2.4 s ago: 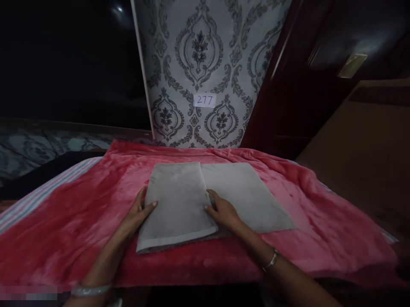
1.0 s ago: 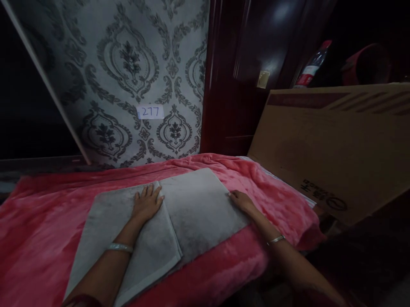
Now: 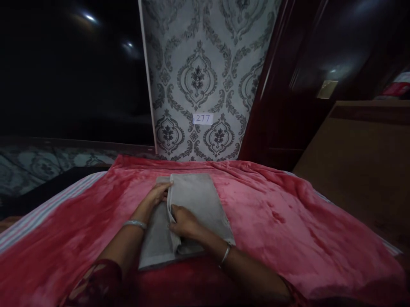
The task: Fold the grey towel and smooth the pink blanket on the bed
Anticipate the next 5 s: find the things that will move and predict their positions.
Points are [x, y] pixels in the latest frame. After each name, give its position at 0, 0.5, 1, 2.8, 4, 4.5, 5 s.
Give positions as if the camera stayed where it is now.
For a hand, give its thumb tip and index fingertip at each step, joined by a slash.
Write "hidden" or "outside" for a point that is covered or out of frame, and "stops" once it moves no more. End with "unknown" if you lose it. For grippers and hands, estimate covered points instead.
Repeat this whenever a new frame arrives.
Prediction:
grey towel: [189, 213] [189, 213] [189, 213] [188, 219] [197, 197] [204, 195] [199, 242]
left hand: [175, 177]/[175, 186] [171, 183]/[173, 181] [170, 179]/[170, 179] [174, 183]/[174, 180] [168, 217]/[157, 203] [146, 212]/[154, 203] [144, 251]/[145, 240]
right hand: [169, 227]/[168, 215] [166, 236]/[158, 222] [161, 244]/[152, 236] unknown

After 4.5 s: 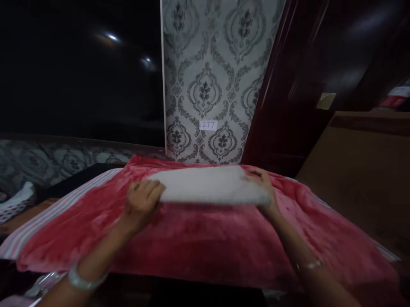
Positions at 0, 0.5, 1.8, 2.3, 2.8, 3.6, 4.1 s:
grey towel: [205, 186] [201, 228] hidden [203, 213] stops
left hand: [159, 195]/[165, 189] [155, 228]/[155, 221] unknown
right hand: [244, 181]/[243, 173] [247, 227]/[240, 218] unknown

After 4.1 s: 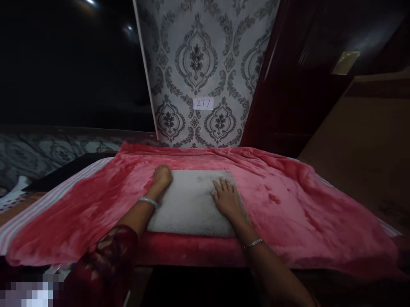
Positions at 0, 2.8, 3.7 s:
left hand: [173, 171]/[171, 171] [226, 183]/[225, 173] [184, 185]/[179, 172]
right hand: [213, 193]/[214, 182] [233, 177]/[233, 178] [234, 181]/[234, 181]

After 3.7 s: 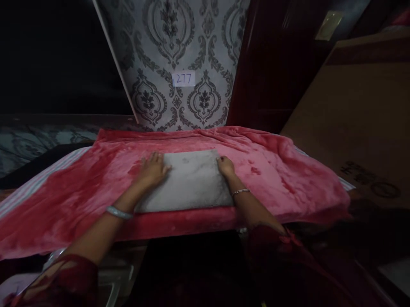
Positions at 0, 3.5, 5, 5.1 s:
grey towel: [188, 180] [179, 174] [166, 196] [167, 198]
left hand: [169, 167]/[163, 155] [158, 132]/[161, 118] [127, 233]/[125, 217] [133, 231]/[136, 219]
right hand: [218, 159]/[219, 159] [198, 195]/[205, 177] [209, 199]/[207, 191] [203, 197]/[201, 189]

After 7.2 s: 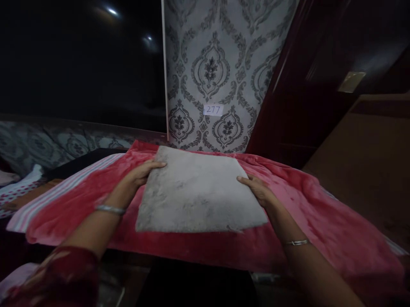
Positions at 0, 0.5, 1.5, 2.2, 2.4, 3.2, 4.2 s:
grey towel: [199, 192] [206, 204] stops
right hand: [234, 181]/[233, 181] [233, 192]/[236, 183] [237, 190]/[239, 182] [219, 222]/[219, 206] [241, 227]/[241, 212] [234, 239]/[231, 231] [234, 230]/[231, 232]

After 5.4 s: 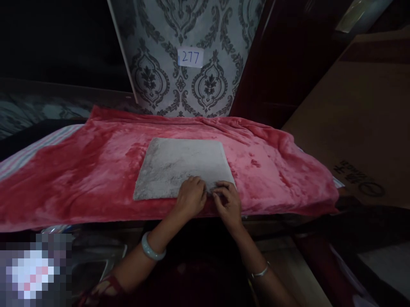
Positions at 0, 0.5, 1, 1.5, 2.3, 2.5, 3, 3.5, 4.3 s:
right hand: [215, 193]/[211, 193] [211, 191]/[208, 192] [209, 191]/[206, 189] [212, 191]/[210, 192] [212, 198]/[203, 192] [213, 199]/[203, 192] [208, 194]/[207, 193] [210, 197]/[204, 192] [212, 194]/[209, 195]

